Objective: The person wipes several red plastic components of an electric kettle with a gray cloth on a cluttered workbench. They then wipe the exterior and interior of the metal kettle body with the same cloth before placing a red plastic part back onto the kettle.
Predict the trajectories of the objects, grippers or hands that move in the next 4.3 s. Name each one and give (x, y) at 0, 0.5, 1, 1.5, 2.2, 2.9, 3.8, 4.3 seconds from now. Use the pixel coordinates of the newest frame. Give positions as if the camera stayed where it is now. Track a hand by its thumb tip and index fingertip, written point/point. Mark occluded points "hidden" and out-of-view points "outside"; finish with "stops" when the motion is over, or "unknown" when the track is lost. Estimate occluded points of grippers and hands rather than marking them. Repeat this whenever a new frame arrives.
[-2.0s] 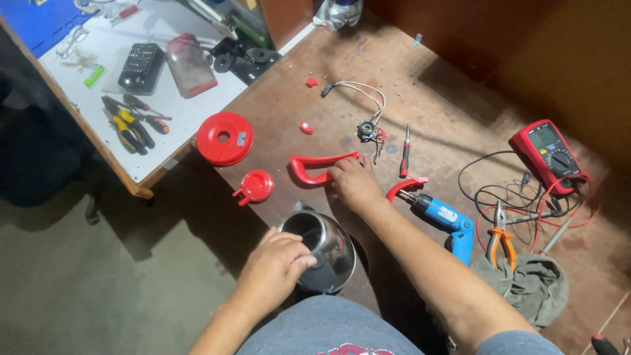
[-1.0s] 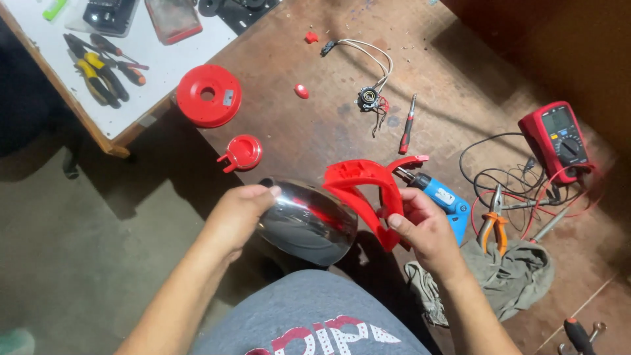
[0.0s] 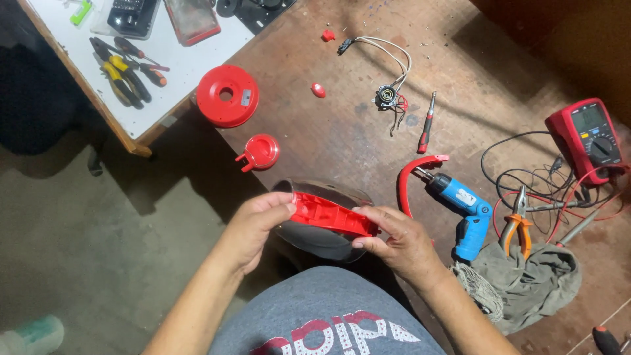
stainless steel kettle body: (323, 223) (321, 218) (316, 192) (311, 162) (291, 93) (318, 104) stops
red plastic kettle handle: (333, 215) (330, 230) (321, 210) (309, 158) (298, 110) (339, 138) (386, 249) (384, 219)
left hand: (299, 204)/(304, 199) (301, 224)/(308, 218) (287, 209)/(291, 211) (282, 152)/(281, 155) (280, 110)/(271, 113) (325, 143)/(320, 127) (287, 189)/(297, 177) (337, 218)/(383, 199)
right hand: (351, 241)/(355, 207) (348, 250)/(351, 217) (359, 241)/(367, 192) (352, 99)/(356, 89) (339, 16)/(343, 18) (372, 130)/(375, 130) (391, 265)/(403, 250) (393, 242)/(407, 263)

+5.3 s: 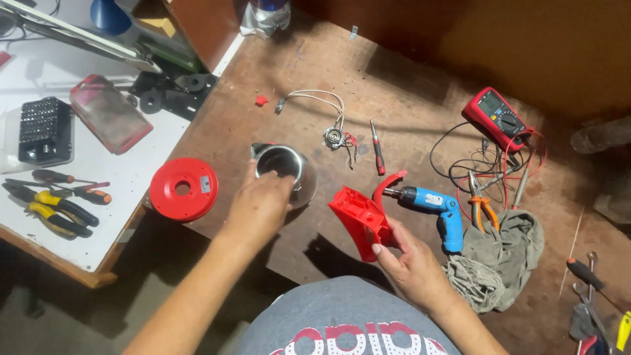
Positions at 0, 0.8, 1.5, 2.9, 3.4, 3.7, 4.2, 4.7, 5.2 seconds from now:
stainless steel kettle body: (286, 175) (298, 197) (304, 190) hidden (311, 202) (310, 196) (306, 186) (297, 185) (296, 179)
red plastic kettle handle: (362, 221) (307, 204) (297, 207) (308, 217) (309, 221) (309, 217) (311, 214) (320, 216) (323, 216)
left hand: (284, 209)/(288, 187) (295, 218)/(298, 211) (277, 201)/(296, 209) unknown
right hand: (375, 246)/(375, 217) (339, 234)/(332, 194) (323, 237)/(315, 200) (353, 223)/(356, 202) (355, 234)/(358, 206) (354, 230)/(355, 203) (359, 232)/(361, 204) (371, 236)/(371, 207) (378, 242)/(378, 209)

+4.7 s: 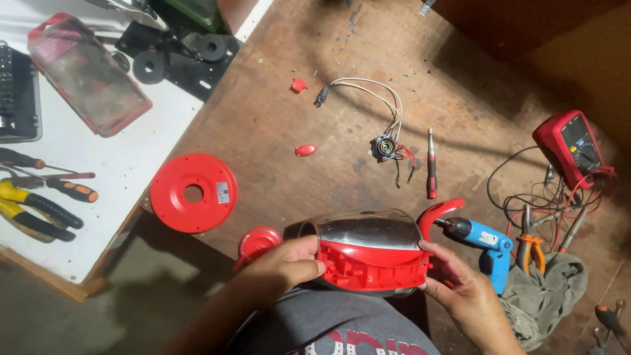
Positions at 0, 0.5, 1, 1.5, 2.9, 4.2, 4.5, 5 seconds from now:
stainless steel kettle body: (357, 237) (361, 234) (360, 232) (347, 219) (376, 253) stops
red plastic kettle handle: (373, 267) (376, 267) (369, 255) (350, 235) outside stops
blue cordless screwdriver: (484, 238) (484, 238) (484, 238) (484, 238) (484, 238) (541, 329) (551, 331) (547, 327)
small metal screw: hidden hidden hidden (296, 65) (476, 352) (464, 287) (468, 282) (484, 291)
left hand: (326, 265)/(352, 259) (332, 262)/(339, 267) (334, 261)/(320, 264) (338, 251)/(311, 249) (476, 354)/outside (472, 286)/(471, 279) (469, 287)/(465, 279) (490, 301)/(484, 289)
right hand: (419, 282)/(420, 244) (424, 288)/(425, 245) (337, 122)/(338, 118) (298, 69)/(300, 70) outside outside/(556, 342) outside/(562, 342) outside/(535, 328)

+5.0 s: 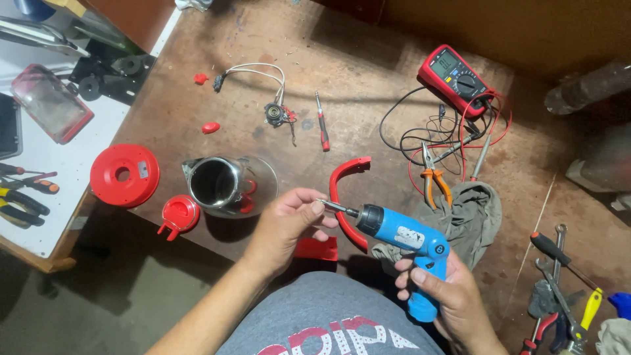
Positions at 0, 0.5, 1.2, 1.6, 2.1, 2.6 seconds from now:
stainless steel kettle body: (231, 185) (231, 185) (231, 185) (228, 182) (262, 207) (269, 235)
red plastic kettle handle: (317, 248) (325, 247) (280, 238) (243, 209) (250, 205) (253, 219)
blue cordless screwdriver: (409, 236) (416, 224) (400, 211) (390, 211) (403, 221) (382, 223)
small metal screw: (321, 201) (335, 189) (328, 178) (314, 182) (318, 187) (299, 187)
left hand: (323, 207)/(327, 203) (311, 255)/(314, 235) (266, 247)/(272, 234) (229, 214)/(209, 198) (236, 215)/(234, 170) (237, 223)/(238, 189)
right hand: (413, 271)/(414, 246) (422, 260)/(418, 238) (409, 246)/(400, 222) (399, 246)/(394, 231) (412, 260)/(407, 237) (392, 267)/(389, 243)

